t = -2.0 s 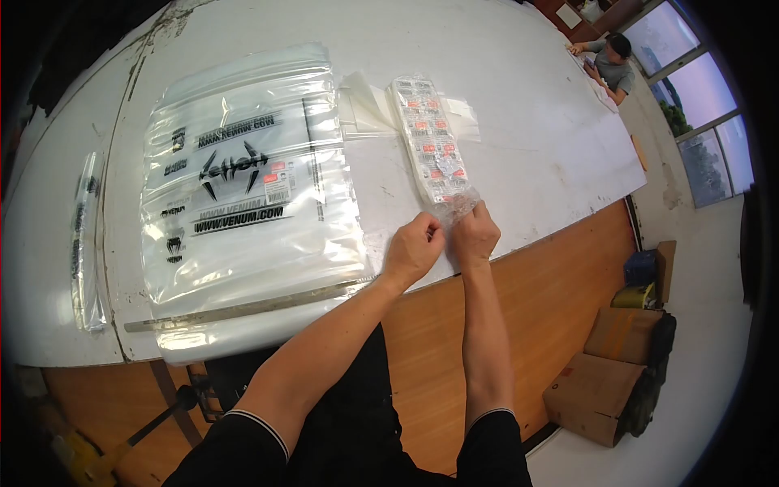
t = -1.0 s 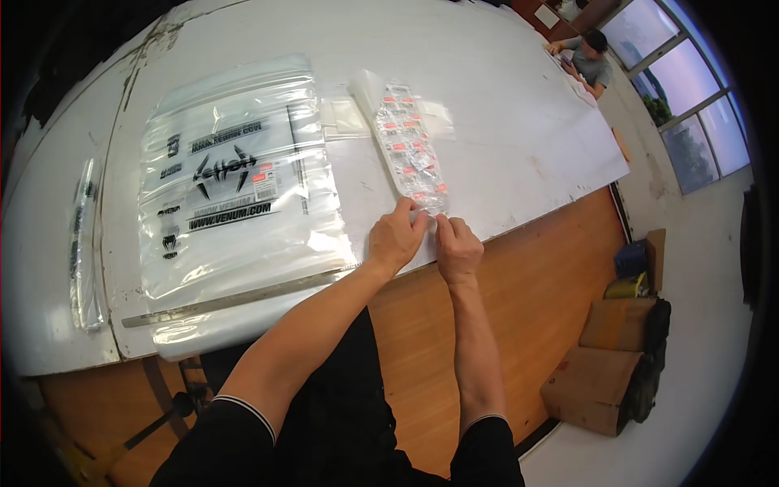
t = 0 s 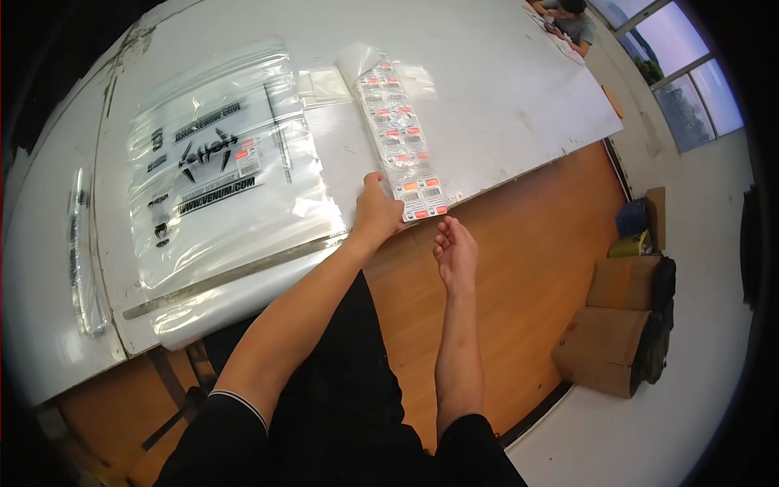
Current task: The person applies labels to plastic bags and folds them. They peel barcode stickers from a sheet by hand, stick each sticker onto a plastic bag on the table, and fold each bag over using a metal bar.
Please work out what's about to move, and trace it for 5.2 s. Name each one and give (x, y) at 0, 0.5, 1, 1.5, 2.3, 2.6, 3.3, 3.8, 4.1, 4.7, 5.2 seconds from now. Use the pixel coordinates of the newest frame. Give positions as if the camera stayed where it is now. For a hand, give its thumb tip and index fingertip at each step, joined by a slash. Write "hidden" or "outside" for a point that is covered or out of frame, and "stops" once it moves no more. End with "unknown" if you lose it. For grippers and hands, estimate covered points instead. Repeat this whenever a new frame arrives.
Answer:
red and white barcode sticker: (436, 205) (436, 205) hidden hidden hidden hidden (363, 223) (318, 278) (275, 282) (226, 166) (243, 155)
left hand: (399, 204)/(378, 176) (420, 209)/(414, 188) (438, 216)/(432, 216) (443, 215)/(431, 218) (436, 214)/(429, 216) (435, 208)/(425, 215) (343, 229)/(349, 222) (283, 297)/(278, 271) (282, 293)/(273, 257) (227, 181)/(225, 157) (242, 171)/(249, 146)
right hand: (453, 220)/(446, 219) (451, 213)/(447, 213) (444, 214)/(439, 215) (444, 211)/(440, 217) (443, 209)/(440, 215) (441, 211)/(436, 213) (454, 228)/(449, 225) (330, 265)/(331, 249) (298, 274)/(301, 258) (317, 235)/(319, 227) (332, 224)/(331, 217)

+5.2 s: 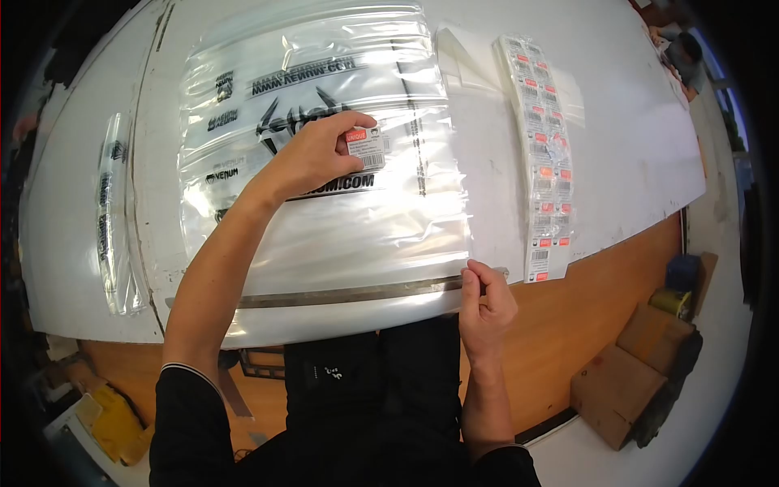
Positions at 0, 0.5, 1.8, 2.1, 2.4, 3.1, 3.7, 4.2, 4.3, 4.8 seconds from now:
left hand: (359, 165)/(370, 128) (360, 166)/(371, 126) (359, 165)/(370, 123) (359, 167)/(368, 127) (374, 210)/(382, 158) (378, 197)/(377, 147) (365, 187)/(355, 136) (372, 202)/(372, 154) (371, 200)/(373, 155) (297, 118)/(280, 93)
right hand: (470, 273)/(471, 263) (464, 276)/(465, 266) (466, 288)/(466, 280) (469, 294)/(469, 286) (461, 295)/(463, 287) (455, 303)/(456, 295) (443, 308)/(443, 300) (430, 310)/(431, 304) (430, 309)/(432, 304) (428, 321)/(429, 317)

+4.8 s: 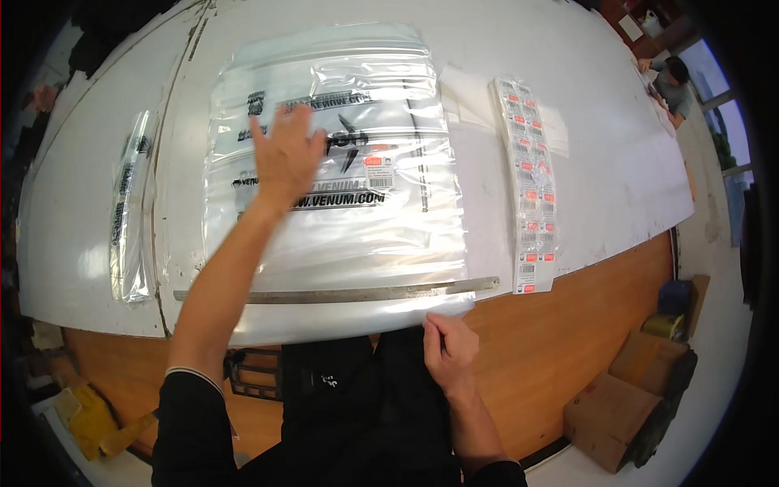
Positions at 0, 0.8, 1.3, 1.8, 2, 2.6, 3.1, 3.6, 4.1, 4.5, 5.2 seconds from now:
long flat metal bar: (337, 296) (337, 296) (337, 296) (337, 296) (337, 296) (337, 296) (337, 296) (337, 296) (337, 296) (337, 296) (309, 293)
clear printed Venum plastic bag: (331, 174) (331, 174) (331, 174) (331, 174) (327, 174) (329, 176) (316, 169) (338, 281) (332, 307) (335, 305) (316, 265)
left hand: (323, 139)/(309, 115) (255, 117)/(250, 119) (248, 82)/(231, 79) (258, 88)/(246, 93) (249, 68)/(236, 79) (252, 56)/(250, 59) (240, 171)/(227, 139) (247, 337)/(252, 323) (245, 353)/(245, 350) (236, 357)/(242, 352) (224, 305)/(214, 279)
right hand: (428, 320)/(428, 315) (414, 328)/(414, 322) (412, 325)/(415, 313) (411, 325)/(412, 316) (415, 324)/(417, 320) (411, 324)/(412, 311) (414, 327)/(415, 323) (446, 343)/(464, 329) (441, 362)/(441, 361) (465, 344)/(467, 336) (479, 291)/(475, 279)

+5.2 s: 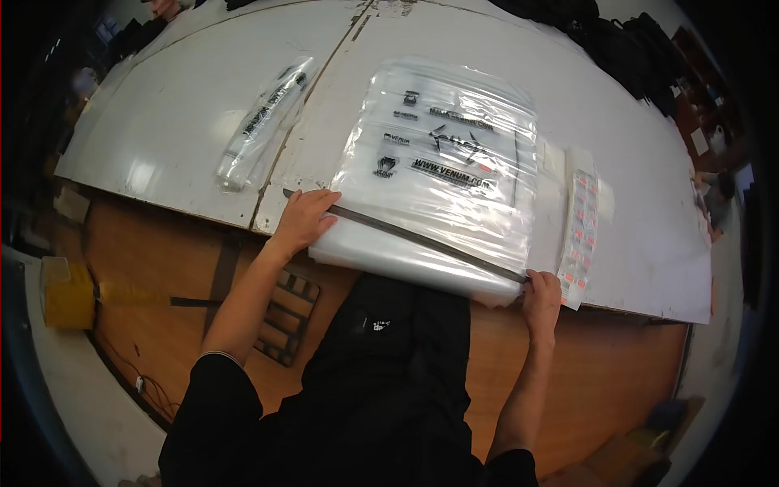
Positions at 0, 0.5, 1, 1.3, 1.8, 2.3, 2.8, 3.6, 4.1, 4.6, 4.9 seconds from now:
long flat metal bar: (410, 236) (411, 264) (391, 322) (411, 277) (420, 249) (436, 250) stops
left hand: (331, 220)/(336, 196) (326, 231)/(334, 205) (320, 243)/(328, 214) (322, 224)/(324, 207) (321, 228)/(323, 214) (445, 264)/(456, 257) (563, 296)/(564, 294) stops
right hand: (530, 284)/(530, 272) (506, 331)/(521, 328) (501, 365)/(520, 363) (519, 322)/(537, 319) (519, 283)/(534, 275) (573, 311)/(569, 312) (569, 306)/(565, 305) stops

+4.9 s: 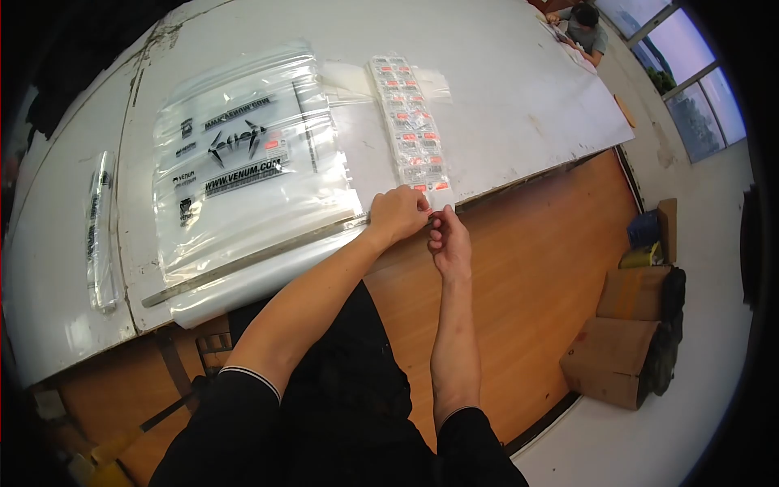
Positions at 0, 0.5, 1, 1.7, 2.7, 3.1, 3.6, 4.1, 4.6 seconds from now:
red and white barcode sticker: hidden hidden hidden (382, 243) (340, 273) (318, 247) (270, 170) (274, 139) (274, 142)
left hand: (424, 212)/(421, 211) (427, 208)/(420, 211) (416, 193)/(413, 199) (366, 237)/(367, 235) (310, 275)/(308, 253) (309, 257)/(309, 227) (262, 179)/(263, 158) (265, 149)/(270, 130) (267, 153)/(273, 132)
right hand: (444, 208)/(438, 214) (437, 208)/(436, 216) (440, 216)/(439, 224) (421, 237)/(395, 248) (347, 258)/(347, 250) (333, 238)/(336, 229) (318, 198)/(320, 184) (309, 172)/(307, 158) (311, 174)/(309, 159)

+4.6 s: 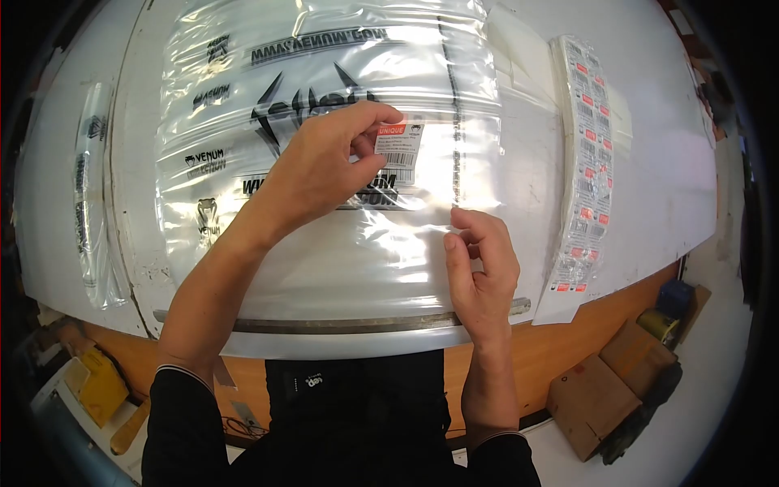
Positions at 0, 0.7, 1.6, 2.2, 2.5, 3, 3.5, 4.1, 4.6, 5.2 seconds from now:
red and white barcode sticker: (397, 146) (399, 150) (397, 151) (409, 176) stops
left hand: (376, 160)/(395, 118) (382, 159)/(400, 120) (387, 161)/(394, 125) (393, 179)/(406, 139) (392, 188)/(399, 140) (409, 162)/(402, 137) (379, 157)/(395, 121) (399, 191)/(413, 140) (368, 112)/(385, 93) (415, 301)/(411, 249)

